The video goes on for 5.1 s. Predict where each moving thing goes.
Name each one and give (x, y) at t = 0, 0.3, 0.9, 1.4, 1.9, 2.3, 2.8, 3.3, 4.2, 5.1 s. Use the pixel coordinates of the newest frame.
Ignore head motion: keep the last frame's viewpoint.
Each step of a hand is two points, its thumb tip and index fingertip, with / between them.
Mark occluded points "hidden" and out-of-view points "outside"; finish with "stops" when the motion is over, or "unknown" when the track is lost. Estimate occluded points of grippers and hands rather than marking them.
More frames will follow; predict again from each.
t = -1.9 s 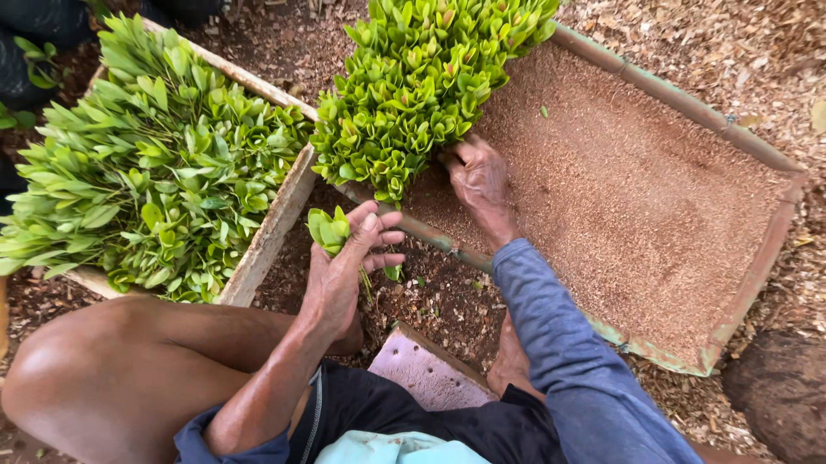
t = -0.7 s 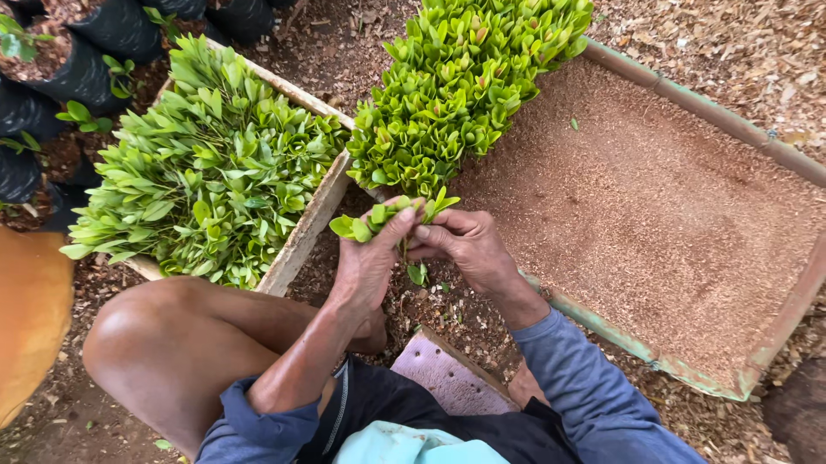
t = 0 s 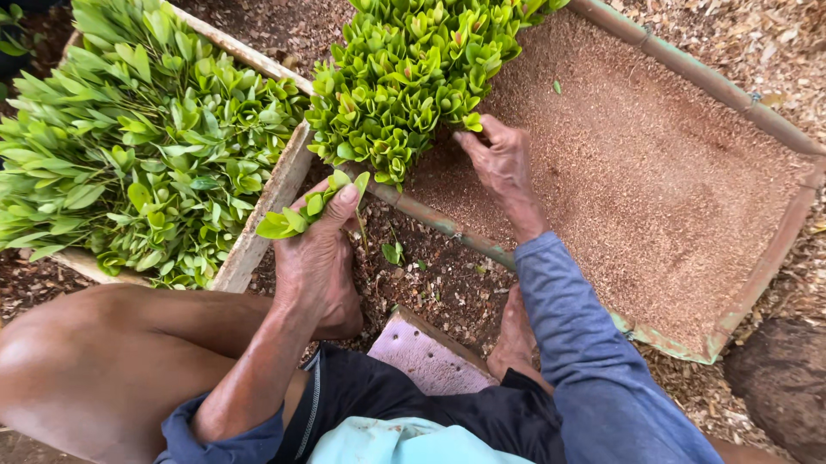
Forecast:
bunch of green leafy cuttings: (307, 211) (310, 214) (323, 215) (301, 216) (315, 211) (319, 214) (330, 212) (319, 214) (308, 210) (323, 241)
green leafy cutting: hidden hidden hidden (461, 168) (460, 128) (450, 130) (445, 139) hidden hidden hidden
green leafy cutting: hidden hidden hidden hidden hidden hidden hidden (451, 166) (447, 137) hidden
left hand: (355, 186)/(340, 176) (360, 189)/(343, 179) (379, 199)/(362, 183) (352, 201)/(341, 184) (351, 206)/(342, 185) (359, 209)/(352, 192) (377, 198)/(371, 175) (356, 195)/(357, 175) (347, 197)/(360, 198) (361, 226)/(367, 245)
right hand: (465, 132)/(464, 129) (449, 129)/(450, 123) (453, 150)/(455, 146) (433, 180)/(437, 163) (445, 136)/(449, 127) (445, 144)/(444, 134) (445, 154)/(451, 151) (434, 182)/(434, 173) (440, 151)/(450, 154) (446, 171)/(447, 167)

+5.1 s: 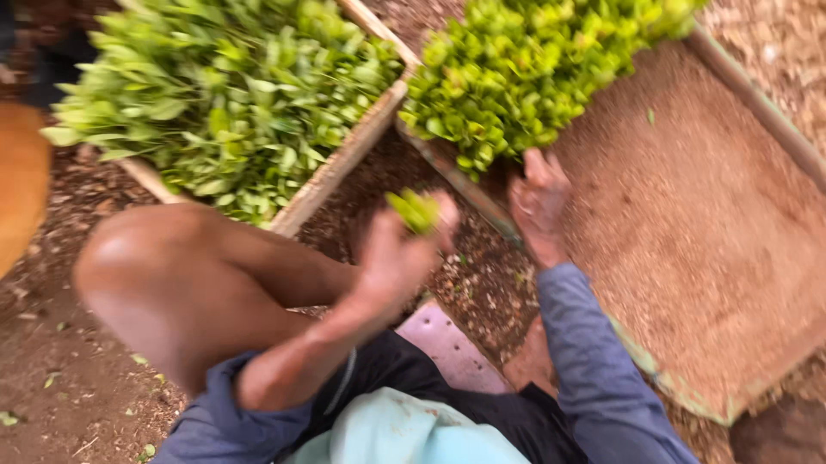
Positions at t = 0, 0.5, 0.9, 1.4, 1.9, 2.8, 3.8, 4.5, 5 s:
bunch of green leafy cuttings: (414, 211) (448, 279) (373, 239) (242, 180) (391, 194) (375, 188) (377, 192) (385, 187) (396, 193)
small handful of darker green cuttings: hidden hidden hidden (395, 179) (437, 215) hidden hidden hidden hidden
left hand: (456, 205)/(456, 225) (448, 286)/(472, 259) (380, 227)/(399, 204) (275, 161)/(301, 157) (412, 183)/(435, 184) (389, 164)/(404, 167) (396, 169)/(412, 170) (408, 165)/(416, 172) (411, 175)/(424, 179)
right hand: (520, 173)/(524, 169) (322, 184)/(321, 170) (281, 155)/(282, 138) (389, 181)/(386, 159) (450, 205)/(428, 201) (512, 186)/(506, 177) (521, 166)/(521, 164) (515, 159)/(513, 159) (529, 180)/(518, 175)

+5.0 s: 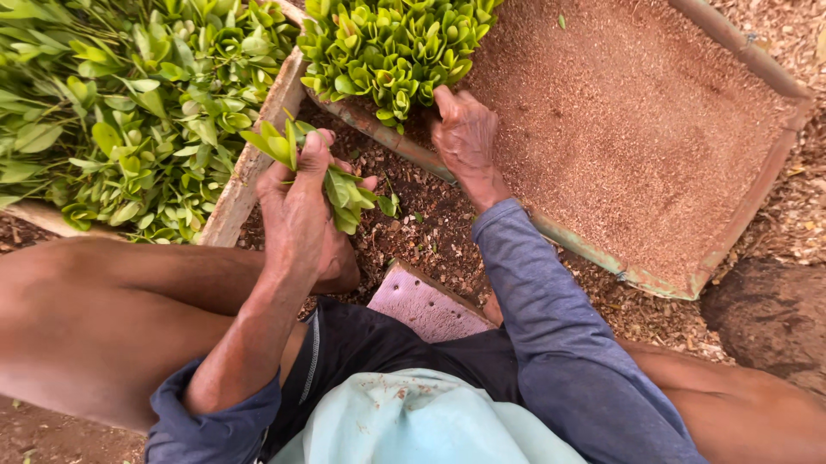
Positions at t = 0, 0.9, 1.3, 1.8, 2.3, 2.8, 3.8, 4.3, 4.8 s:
bunch of green leafy cuttings: (307, 161) (341, 190) (259, 166) (281, 166) (279, 166) (309, 169) (288, 166) stops
green leafy cutting: hidden hidden (486, 107) (441, 96) (432, 97) hidden hidden hidden hidden
green leafy cutting: hidden hidden hidden hidden hidden hidden (421, 126) (425, 107) (418, 105)
left hand: (316, 137)/(334, 139) (355, 157)/(380, 192) (275, 127)/(302, 131) (305, 136)/(327, 141) (303, 135)/(327, 145) (333, 141)/(355, 143) (309, 136)/(329, 136) (316, 135)/(335, 140) (316, 136)/(337, 142)
right hand: (458, 118)/(446, 115) (365, 170)/(336, 166) (457, 121)/(456, 109) (432, 107)/(437, 98) (432, 108)/(429, 102) (426, 120)/(426, 116) (418, 135)/(424, 129) (426, 121)/(428, 112) (421, 115)/(420, 111)

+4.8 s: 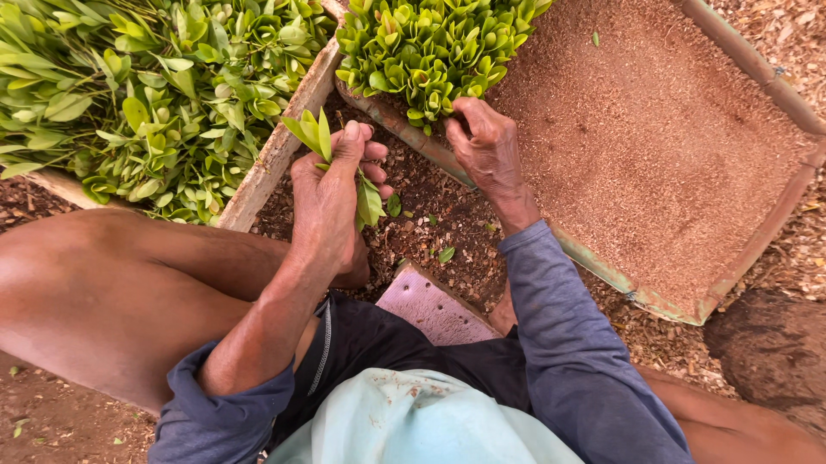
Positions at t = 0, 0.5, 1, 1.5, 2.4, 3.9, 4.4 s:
bunch of green leafy cuttings: (328, 152) (332, 155) (337, 157) (364, 169) hidden hidden hidden
green leafy cutting: hidden hidden hidden hidden (591, 47) outside outside
left hand: (355, 125)/(373, 133) (358, 128)/(377, 136) (361, 129)/(385, 134) (392, 140)/(410, 132) (427, 194)/(428, 176) (434, 190)/(417, 184) outside
right hand: (452, 117)/(453, 112) (451, 118)/(453, 114) (440, 125)/(451, 120) (443, 139)/(450, 132) (562, 70)/(583, 37) outside outside

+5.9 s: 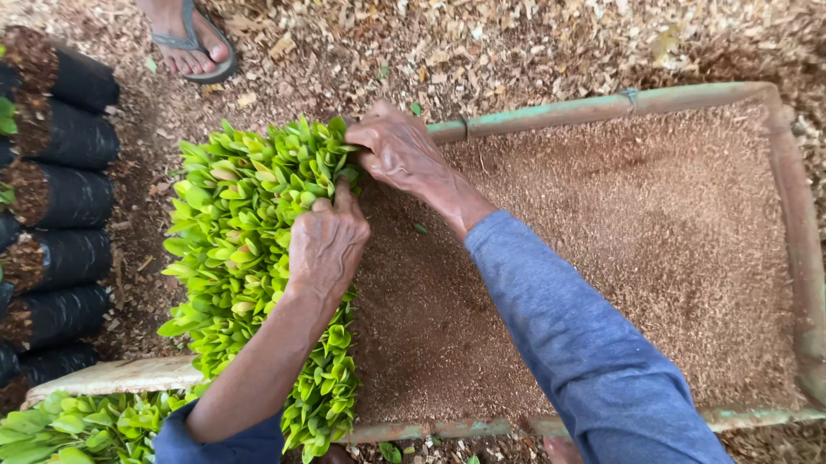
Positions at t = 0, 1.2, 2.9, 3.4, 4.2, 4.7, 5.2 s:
green leafy cutting: hidden hidden hidden hidden hidden outside (345, 155)
left hand: (342, 218)/(343, 202) (344, 454)/outside unknown
right hand: (363, 150)/(352, 149) outside (360, 167)/(355, 171) (357, 182)/(363, 175) (341, 210)/(338, 183) outside (357, 188)/(362, 185)

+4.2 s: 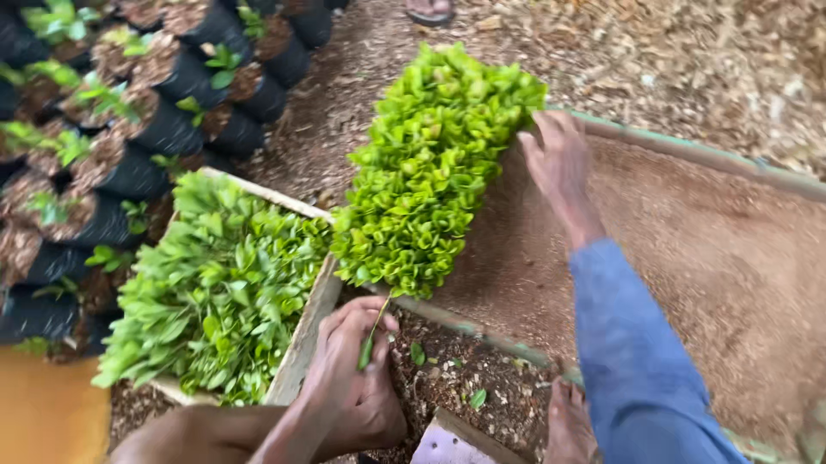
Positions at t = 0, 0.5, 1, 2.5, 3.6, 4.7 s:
green leafy cutting: hidden (415, 317) (537, 101) hidden hidden hidden
left hand: (372, 319)/(392, 309) (398, 325)/(384, 289) (406, 332)/(399, 305) (407, 356)/(402, 324) outside/(348, 460) outside/(313, 455)
right hand: (523, 132)/(534, 111) (440, 299)/(421, 300) (529, 129)/(535, 129) (528, 143)/(525, 136) (183, 380)/(166, 379) (170, 345)/(126, 300)

